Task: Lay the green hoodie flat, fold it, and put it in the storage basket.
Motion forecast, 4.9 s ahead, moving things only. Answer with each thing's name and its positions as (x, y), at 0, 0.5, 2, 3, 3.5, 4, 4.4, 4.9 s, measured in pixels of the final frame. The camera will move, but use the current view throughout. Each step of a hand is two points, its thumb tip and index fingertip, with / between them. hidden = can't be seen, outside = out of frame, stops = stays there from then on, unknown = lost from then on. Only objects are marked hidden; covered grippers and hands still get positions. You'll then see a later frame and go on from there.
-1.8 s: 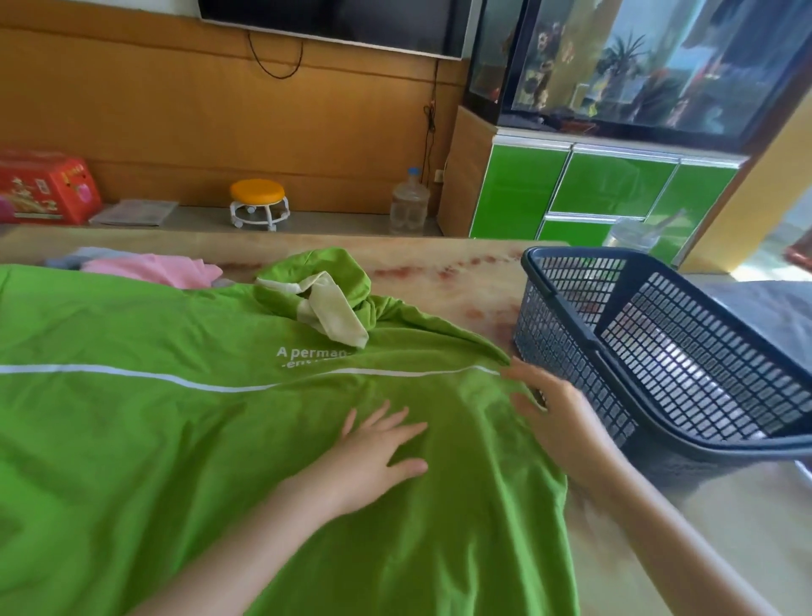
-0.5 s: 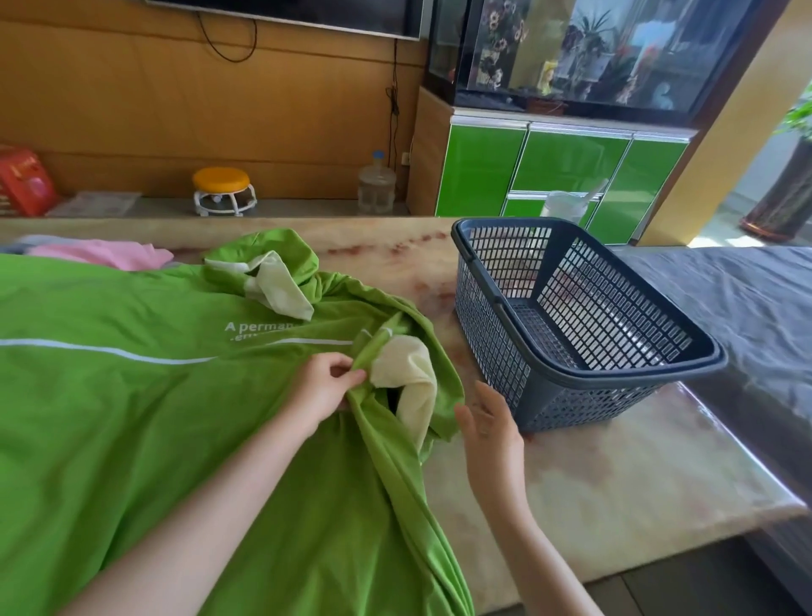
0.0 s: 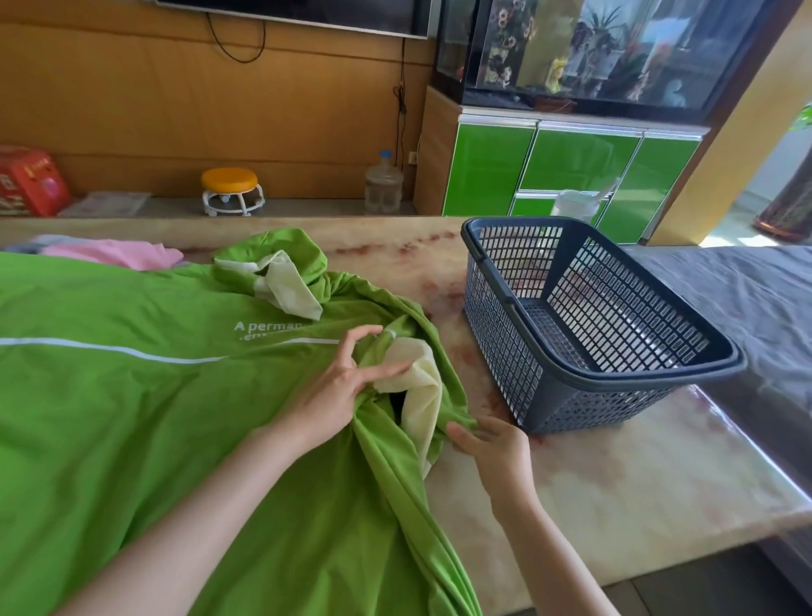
green hoodie with white panels: (247, 419) (248, 420) (255, 431) (261, 431) (259, 428) (261, 426) (270, 425) (277, 425)
left hand: (359, 380)/(417, 359) (385, 374)/(359, 415) (427, 383)/(424, 362) (461, 462)/(466, 444) (367, 396)/(360, 366) (409, 400)/(406, 387) (467, 417)/(469, 393) (463, 431)/(456, 386)
right hand: (445, 427)/(455, 420) (492, 382)/(491, 375) (506, 396)/(510, 395) (617, 502)/(634, 495) (447, 413)/(456, 374) (477, 306)/(462, 290) (468, 300)/(457, 283) (446, 309)/(447, 290)

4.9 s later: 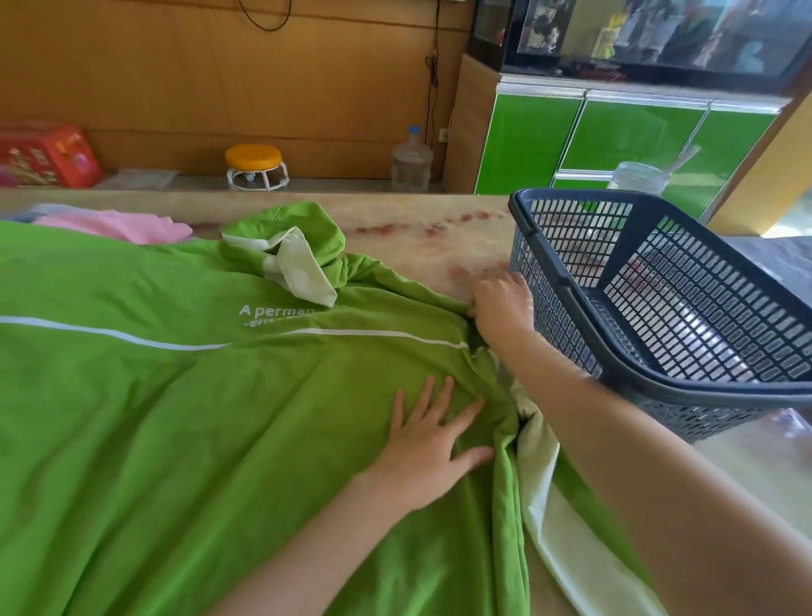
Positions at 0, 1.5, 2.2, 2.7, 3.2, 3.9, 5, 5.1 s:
green hoodie with white panels: (279, 425) (291, 433) (276, 427) (280, 412) (262, 412) (224, 437) (192, 469) (180, 475)
left hand: (498, 451)/(488, 391) (342, 364)/(325, 320) (220, 268)/(203, 240) (210, 265)/(207, 226) (287, 343)/(277, 301) (218, 306)/(221, 308) (94, 337)/(139, 340) (92, 322)/(142, 336)
right hand: (479, 299)/(480, 277) (411, 374)/(430, 351) (381, 272)/(399, 256) (401, 271)/(399, 262) (293, 255)/(306, 258) (291, 436)/(253, 428) (206, 295)/(219, 307) (198, 302)/(215, 315)

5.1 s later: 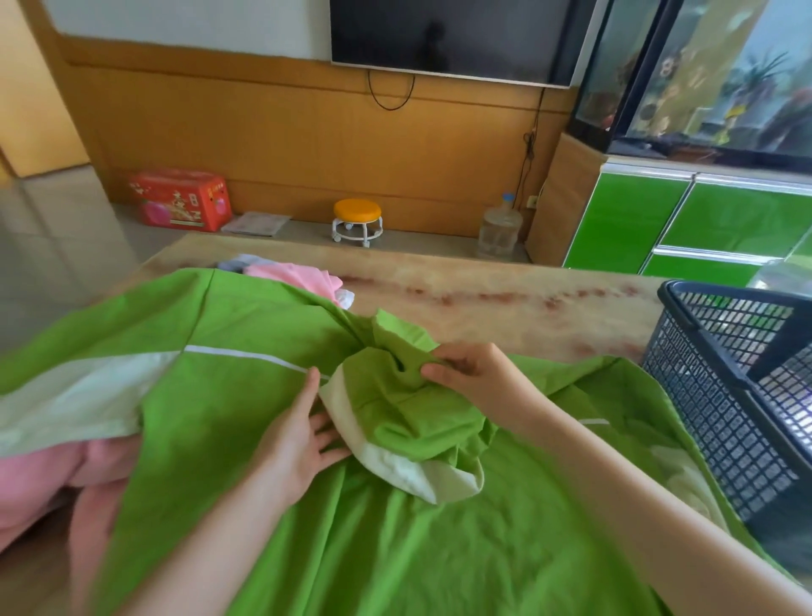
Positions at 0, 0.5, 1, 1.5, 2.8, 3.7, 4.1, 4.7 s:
green hoodie with white panels: (387, 518) (397, 516) (395, 527) (414, 525) (416, 541) (414, 538) (416, 529) (417, 499)
left hand: (321, 369)/(348, 384) (357, 406)/(355, 395) (398, 421)/(384, 410) (364, 438)/(390, 432) (360, 503)/(321, 469) (423, 593)/(401, 535) (358, 435)/(358, 408) (363, 339)/(376, 319)
right hand: (417, 367)/(421, 378) (420, 384)/(416, 392) (470, 412)/(467, 403) (490, 478)/(484, 464) (478, 549)/(501, 569) (505, 550)/(531, 479) (537, 450)/(553, 440) (523, 336)/(535, 316)

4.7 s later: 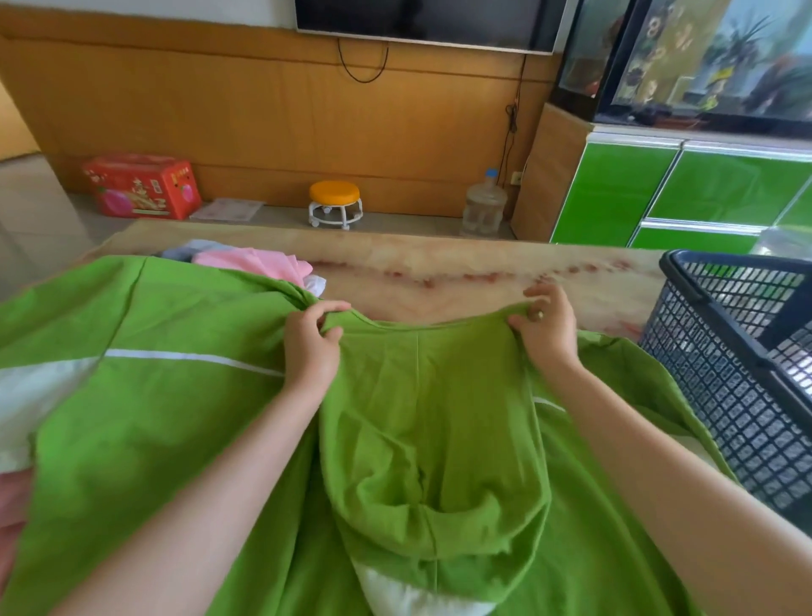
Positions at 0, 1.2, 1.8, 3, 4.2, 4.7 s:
green hoodie with white panels: (400, 508) (389, 523) (384, 554) outside outside outside
left hand: (333, 331)/(347, 307) (400, 579)/(387, 506) outside/(299, 593) outside outside outside
right hand: (513, 319)/(526, 296) outside/(418, 523) outside outside outside outside

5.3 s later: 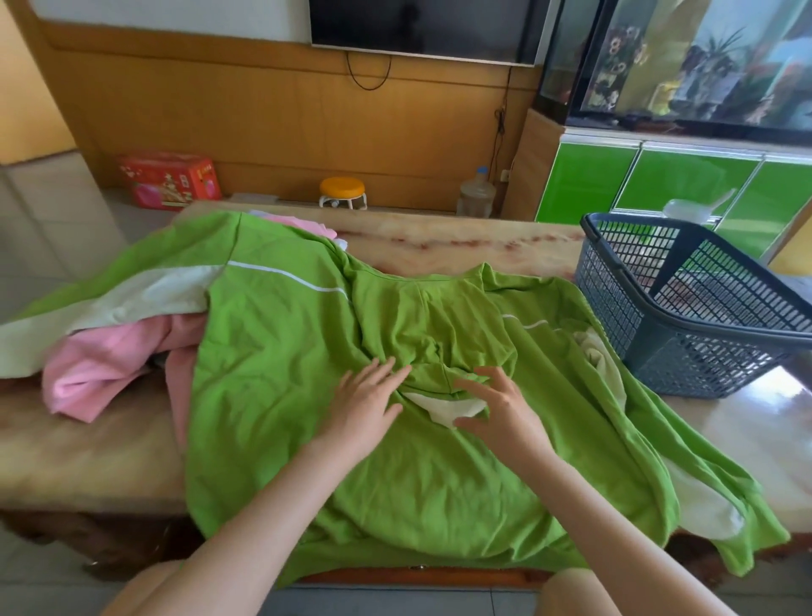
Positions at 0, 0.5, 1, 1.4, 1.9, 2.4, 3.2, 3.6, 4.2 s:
green hoodie with white panels: (412, 400) (409, 401) (391, 402) (369, 384) (369, 378) (366, 372) (380, 371) (387, 371) (392, 375)
left hand: (403, 397)/(411, 354) (417, 415)/(425, 395) (231, 317)/(235, 305) (60, 306)/(23, 304) (63, 321)/(62, 321) (85, 279)/(29, 266) (241, 336)/(260, 305) (225, 310)/(214, 275) (269, 304)/(272, 274)
right hand: (456, 418)/(455, 377) (429, 417)/(436, 408) (321, 334)/(341, 312) (158, 304)/(164, 268) (171, 276)/(176, 273) (199, 273)/(192, 271) (174, 278)/(185, 263) (266, 250)/(280, 215) (300, 250)/(314, 266)

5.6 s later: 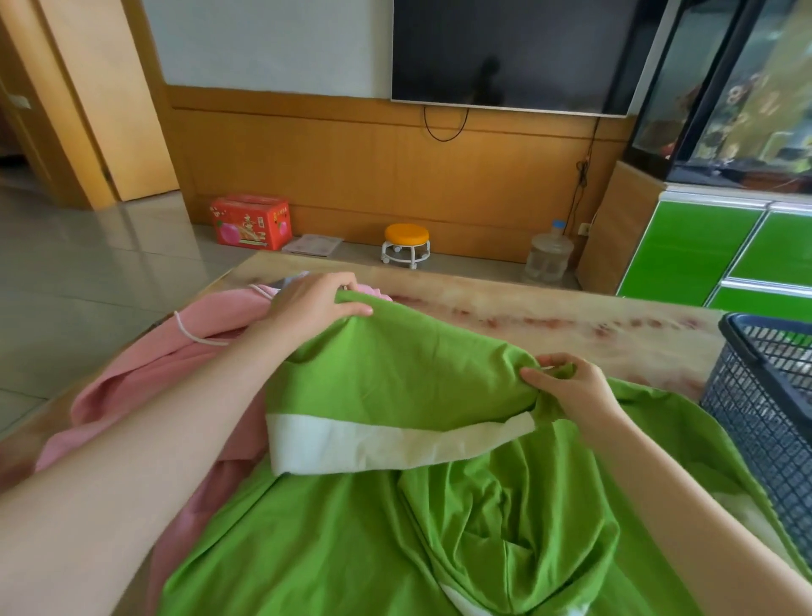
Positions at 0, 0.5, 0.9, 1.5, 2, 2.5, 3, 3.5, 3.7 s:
green hoodie with white panels: (463, 521) (472, 516) (470, 512) (473, 509) (466, 510) (449, 483) (447, 478) (453, 482) (455, 483)
left hand: (377, 305)/(359, 294) (453, 323)/(438, 313) (444, 334)/(437, 331) (471, 427)/(462, 377) (356, 390)/(349, 370) (312, 405)/(287, 375) (273, 406)/(272, 378) (275, 428)/(269, 421) (251, 426)/(247, 419)
right hand: (521, 373)/(533, 364) (601, 407)/(600, 385) (627, 441)/(614, 401) (594, 451)/(586, 438) (479, 387)/(468, 373) (337, 289)/(348, 291) (327, 276)/(340, 283) (362, 300)/(367, 293) (362, 310)/(366, 303)

